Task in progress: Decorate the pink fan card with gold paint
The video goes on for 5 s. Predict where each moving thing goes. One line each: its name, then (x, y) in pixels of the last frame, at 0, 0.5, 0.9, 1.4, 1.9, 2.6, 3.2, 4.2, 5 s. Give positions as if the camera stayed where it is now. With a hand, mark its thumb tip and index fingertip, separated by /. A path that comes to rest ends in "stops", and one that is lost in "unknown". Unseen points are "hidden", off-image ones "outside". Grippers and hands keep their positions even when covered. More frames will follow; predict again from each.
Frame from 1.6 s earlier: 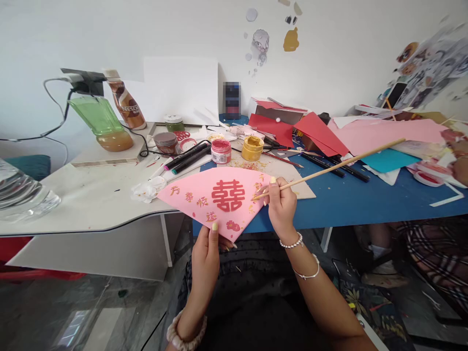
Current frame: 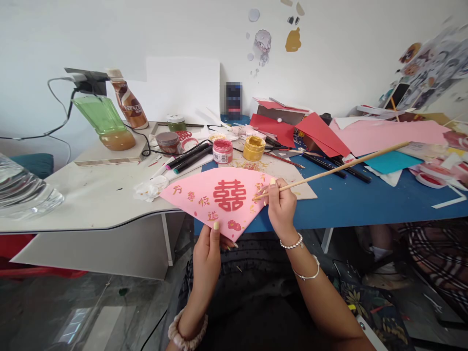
long wooden stick: (331, 171) (323, 172) (320, 171) (321, 171) (322, 171) (325, 172) (326, 172) stops

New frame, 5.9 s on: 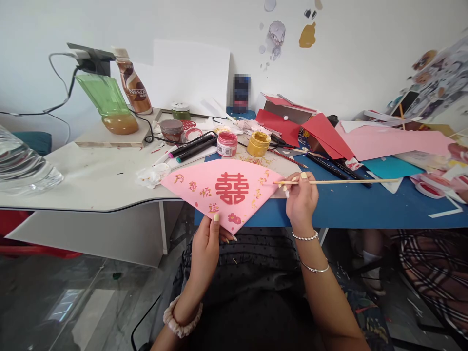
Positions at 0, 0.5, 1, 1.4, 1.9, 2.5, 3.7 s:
long wooden stick: (337, 181) (342, 181) (345, 181) (345, 181) (359, 222) (334, 232) (304, 226)
left hand: (219, 216)/(224, 223) (220, 216)/(224, 223) (219, 216)/(224, 224) (219, 216)/(223, 223) (218, 216)/(223, 221) (215, 217)/(221, 218) (212, 213)/(218, 231)
right hand: (303, 174)/(298, 184) (292, 178)/(285, 185) (282, 180)/(277, 187) (282, 181)/(276, 187) (315, 181)/(304, 181) (305, 176)/(291, 173) (304, 178)/(295, 175)

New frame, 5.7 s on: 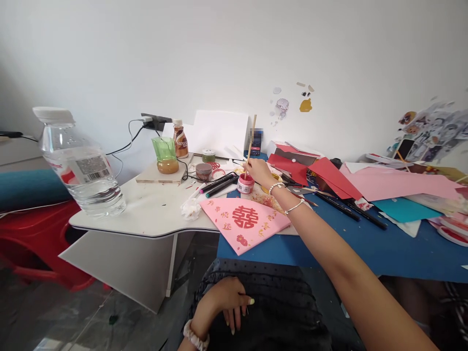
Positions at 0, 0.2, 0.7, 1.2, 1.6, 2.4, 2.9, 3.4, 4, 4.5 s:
pink fan-shaped card: (244, 221) (244, 221) (244, 221) (244, 221) (244, 221) (242, 221) (243, 218) (237, 220) (233, 218) (238, 221)
long wooden stick: (250, 146) (250, 148) (265, 137) (260, 136) (268, 136) (323, 209) (314, 211) (334, 224) (326, 219) (326, 220)
left hand: (260, 303)/(244, 316) (263, 311)/(244, 317) (262, 311)/(245, 317) (259, 312)/(243, 316) (220, 263)/(222, 269) (224, 227)/(223, 239) (237, 223)/(232, 240) (233, 239)/(233, 254) (230, 236)/(231, 248) (243, 237)/(241, 242)
right hand: (244, 163)/(245, 171) (245, 165)/(246, 172) (253, 154)/(252, 162) (252, 156)/(251, 165) (249, 156)/(249, 167) (310, 201)/(304, 205) (302, 199)/(299, 204) (293, 213)/(291, 215) (287, 211)/(286, 222) (288, 211)/(287, 223)

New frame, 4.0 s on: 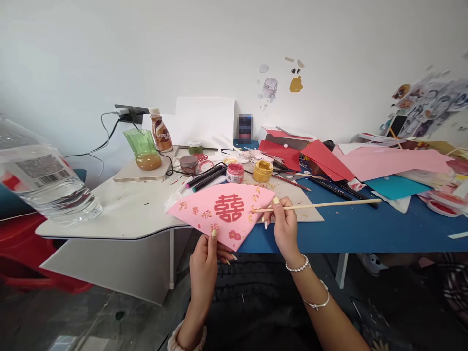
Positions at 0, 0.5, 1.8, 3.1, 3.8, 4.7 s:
long wooden stick: (317, 205) (317, 206) (325, 204) (325, 205) (325, 207) (328, 207)
left hand: (218, 231)/(221, 243) (230, 232)/(230, 235) stops

